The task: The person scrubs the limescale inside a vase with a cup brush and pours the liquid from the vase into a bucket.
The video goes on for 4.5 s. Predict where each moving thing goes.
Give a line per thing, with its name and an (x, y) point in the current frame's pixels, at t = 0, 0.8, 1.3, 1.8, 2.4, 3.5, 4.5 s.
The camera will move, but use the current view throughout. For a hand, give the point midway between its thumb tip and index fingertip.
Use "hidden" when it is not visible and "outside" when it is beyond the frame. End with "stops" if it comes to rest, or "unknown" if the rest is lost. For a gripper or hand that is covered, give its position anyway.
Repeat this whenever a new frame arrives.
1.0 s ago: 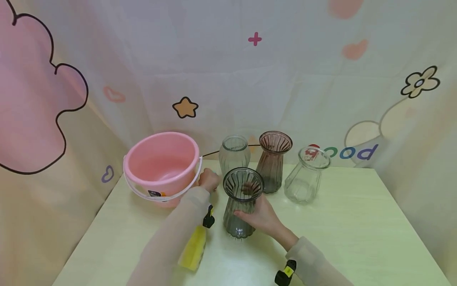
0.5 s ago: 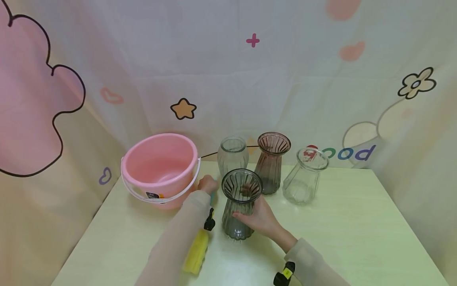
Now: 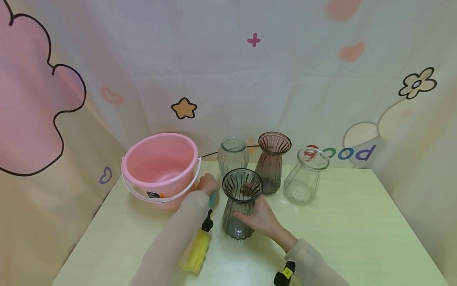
dark gray ribbed glass vase: (240, 205) (240, 204) (241, 204) (238, 202) (228, 176) (208, 130) (206, 130)
left hand: (216, 181) (213, 157) (151, 151) (136, 159) (135, 161) (135, 160) (137, 150)
right hand: (239, 195) (239, 195) (238, 196) (236, 191) (222, 164) (192, 141) (192, 130)

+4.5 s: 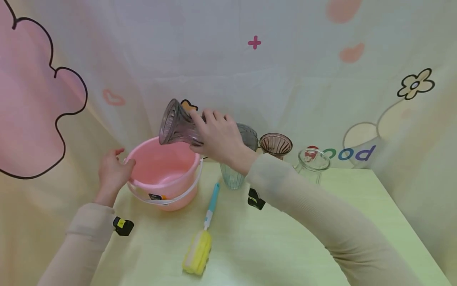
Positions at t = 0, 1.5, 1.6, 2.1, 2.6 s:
dark gray ribbed glass vase: (208, 131) (274, 198) (282, 199) (327, 205) hidden
left hand: (139, 152) (273, 195) (280, 195) (320, 201) unknown
right hand: (195, 132) (272, 188) (280, 189) (321, 196) unknown

